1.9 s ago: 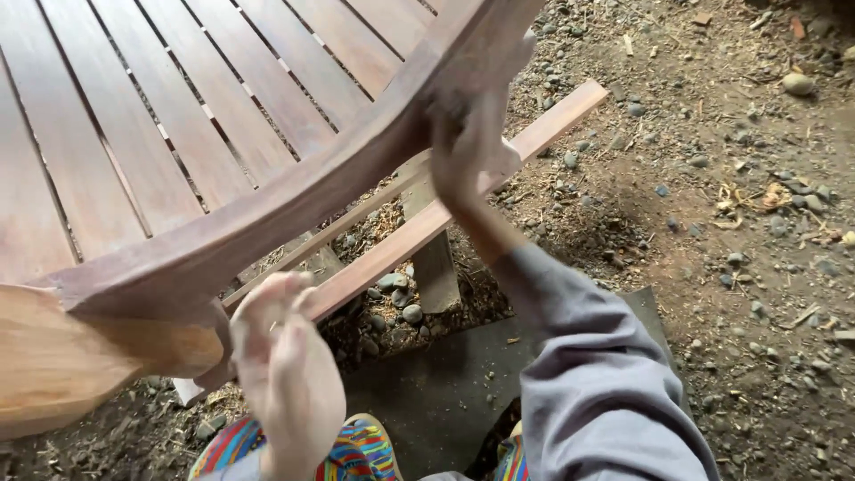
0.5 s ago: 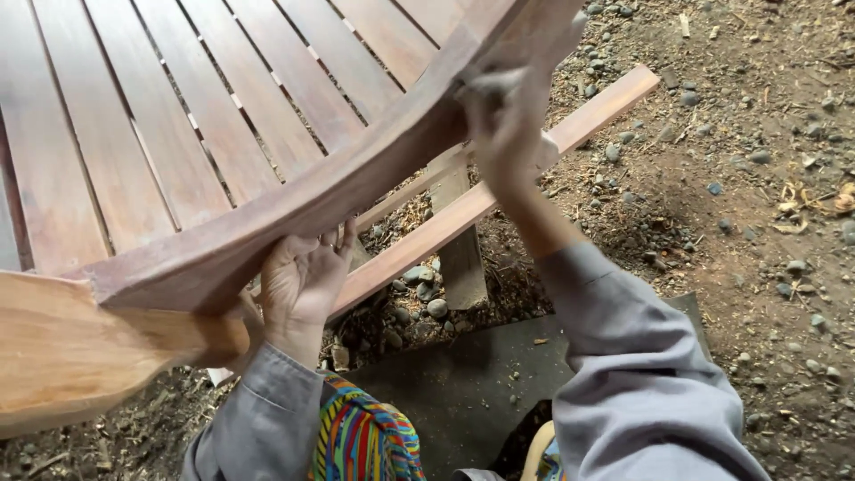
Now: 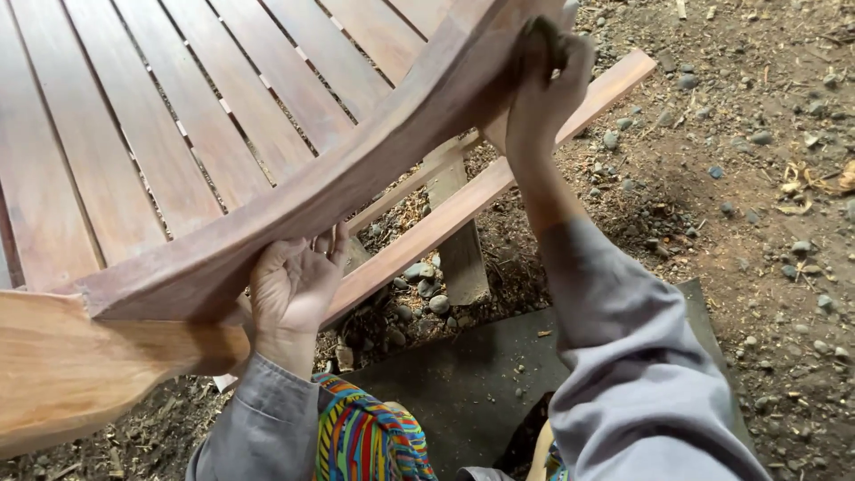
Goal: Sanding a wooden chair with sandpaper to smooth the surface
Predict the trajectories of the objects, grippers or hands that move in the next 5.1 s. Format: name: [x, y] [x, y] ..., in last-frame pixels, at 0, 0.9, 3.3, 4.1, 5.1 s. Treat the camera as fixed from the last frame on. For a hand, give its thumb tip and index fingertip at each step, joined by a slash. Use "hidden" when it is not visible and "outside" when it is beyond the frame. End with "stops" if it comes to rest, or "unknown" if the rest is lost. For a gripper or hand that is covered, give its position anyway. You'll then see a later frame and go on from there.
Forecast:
folded piece of sandpaper: [541, 40] [549, 46] [496, 92] [465, 86] [458, 88]
left hand: [305, 247]/[296, 214] [274, 246]/[279, 222] [510, 460]/[568, 470] [464, 449]/[452, 397] [472, 467]/[458, 415]
right hand: [510, 60]/[508, 70] [523, 65]/[524, 74] [504, 79]/[499, 87] [463, 77]/[458, 90] [451, 71]/[461, 80]

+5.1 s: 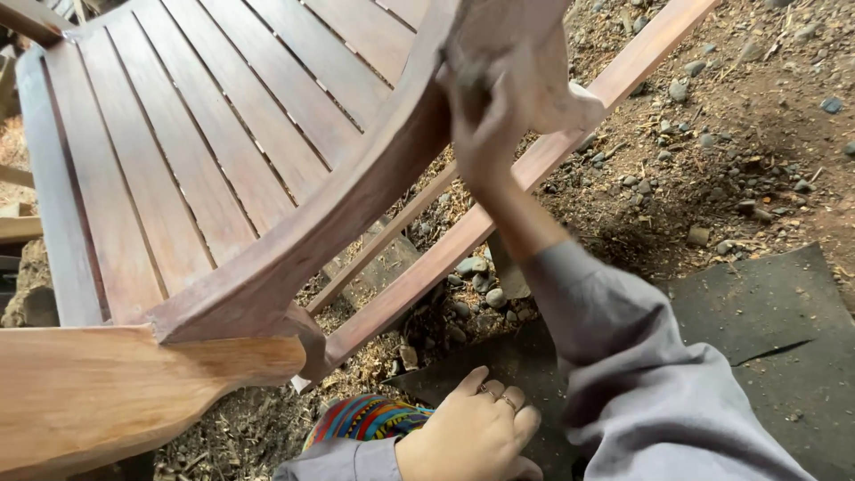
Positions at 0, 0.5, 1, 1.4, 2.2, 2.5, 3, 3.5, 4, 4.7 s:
folded piece of sandpaper: [468, 77] [454, 128] [456, 136] [486, 55] outside [431, 95] [453, 53] outside outside outside
left hand: [538, 480]/[518, 423] [537, 464]/[521, 408] [545, 460]/[531, 402] [541, 461]/[531, 399] [540, 466]/[531, 409] [544, 457]/[537, 400] [541, 466]/[532, 406] [538, 464]/[537, 398] [540, 466]/[534, 403] [529, 453]/[531, 390]
right hand: [457, 60]/[469, 69] [454, 110]/[462, 90] [455, 125]/[464, 138] [489, 92]/[484, 100] [429, 107]/[491, 27] [392, 192]/[428, 104] [410, 174]/[451, 71] [463, 92]/[534, 2] [524, 18]/outside [556, 12]/outside

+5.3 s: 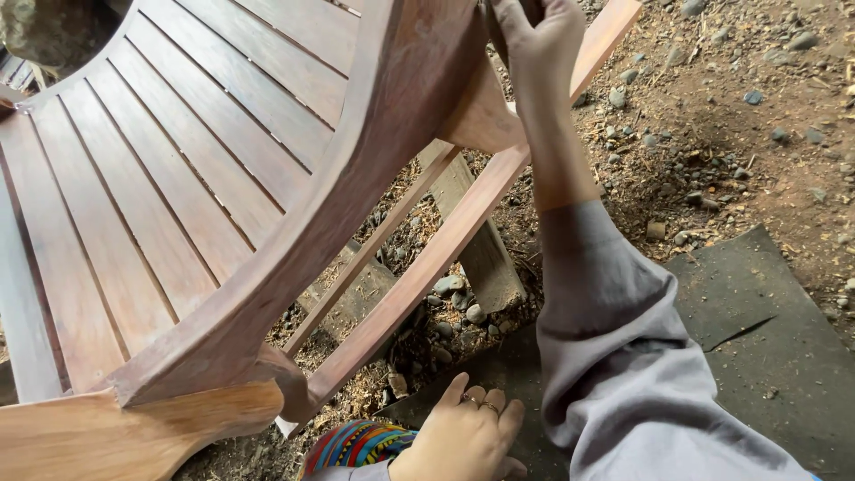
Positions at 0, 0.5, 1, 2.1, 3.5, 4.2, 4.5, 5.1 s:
folded piece of sandpaper: [497, 24] hidden hidden hidden [491, 33] [492, 39] [495, 51] [493, 59]
left hand: [519, 477]/[517, 403] [520, 479]/[513, 411] [518, 472]/[513, 410] [512, 476]/[509, 412] [512, 479]/[507, 417] [519, 479]/[514, 420] [517, 479]/[515, 420] [516, 470]/[515, 411]

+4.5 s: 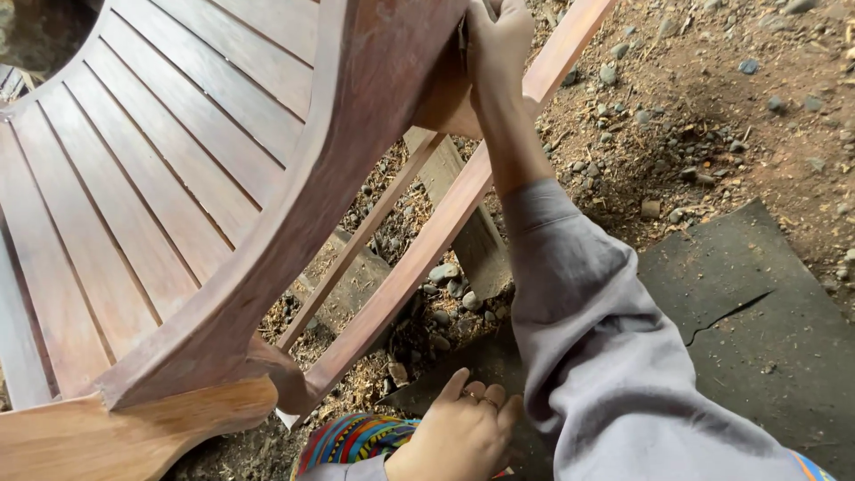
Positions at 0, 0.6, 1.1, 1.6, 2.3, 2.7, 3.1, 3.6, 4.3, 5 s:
folded piece of sandpaper: [468, 29] [467, 37] [438, 84] [440, 92] [417, 128] [473, 97] [468, 99] [485, 102] [470, 110] [500, 108]
left hand: [513, 458]/[509, 401] [512, 449]/[509, 392] [501, 423]/[501, 401] [509, 438]/[503, 404] [502, 416]/[506, 404] [498, 412]/[499, 409] [495, 410]/[494, 412] [492, 405]/[495, 400] [510, 438]/[504, 398] [505, 442]/[498, 397]
right hand: outside/[477, 22] [465, 17]/[471, 37] [455, 60]/[451, 70] [443, 92]/[439, 103] [424, 113]/[423, 132] [475, 84]/[469, 98] [472, 89]/[456, 103] [484, 92]/[466, 103] [488, 109]/[483, 107] [484, 119]/[506, 100]

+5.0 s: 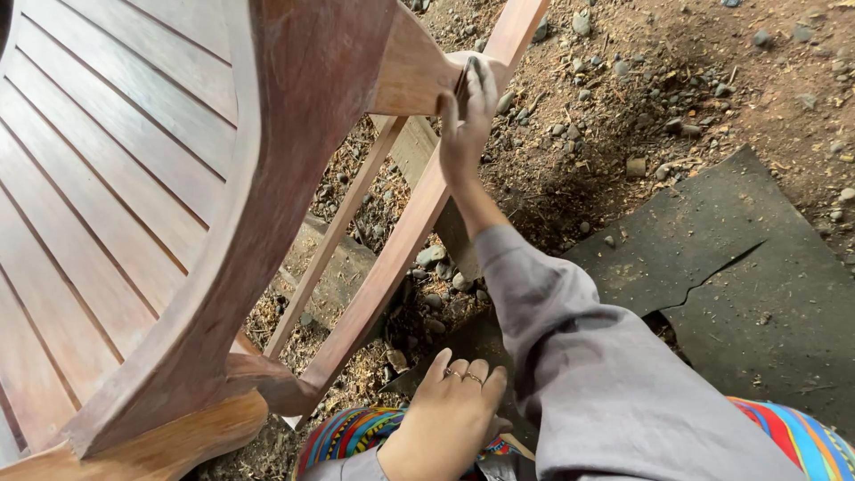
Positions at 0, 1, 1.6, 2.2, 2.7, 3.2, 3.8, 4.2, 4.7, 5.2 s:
folded piece of sandpaper: [468, 77] [450, 64] [468, 73] [493, 72] [489, 86] [475, 99] [489, 97] [486, 82] [490, 76] [472, 103]
left hand: [505, 426]/[493, 383] [508, 429]/[499, 379] [508, 428]/[500, 373] [502, 427]/[496, 376] [485, 412]/[495, 378] [491, 411]/[497, 377] [498, 416]/[497, 386] [485, 413]/[492, 387] [490, 426]/[490, 395] [492, 422]/[492, 395]
right hand: [450, 92]/[473, 68] [455, 75]/[450, 59] [467, 79]/[466, 55] [497, 67]/[488, 53] [485, 97]/[491, 71] [478, 101]/[463, 91] [483, 116]/[491, 85] [474, 89]/[462, 72] [492, 82]/[468, 81] [468, 117]/[480, 85]

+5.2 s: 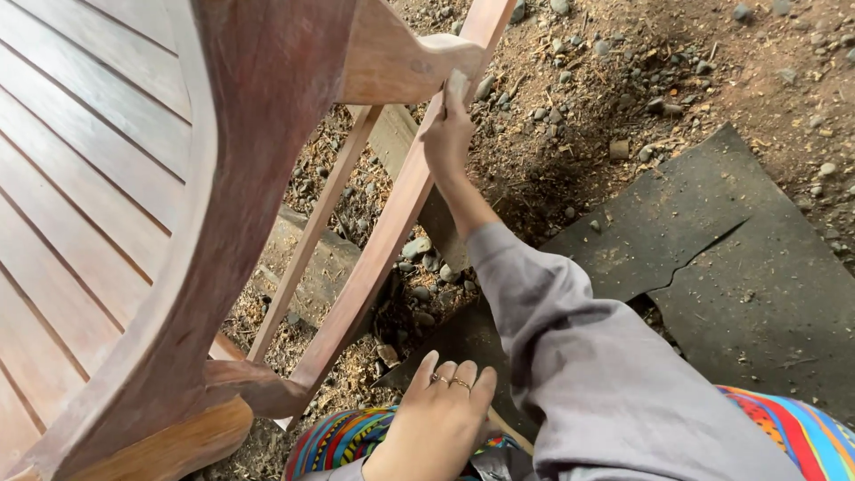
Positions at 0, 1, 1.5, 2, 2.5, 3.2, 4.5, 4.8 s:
folded piece of sandpaper: [453, 90] [477, 65] [452, 86] [423, 65] [363, 47] [380, 34] [423, 67] [413, 86]
right hand: [450, 104]/[461, 70] [480, 70]/[473, 54] [431, 95]/[420, 79] [412, 93]/[413, 62] [344, 121]/[378, 47] [345, 67]/[389, 2] [399, 84]/[405, 58] [382, 109]/[394, 73]

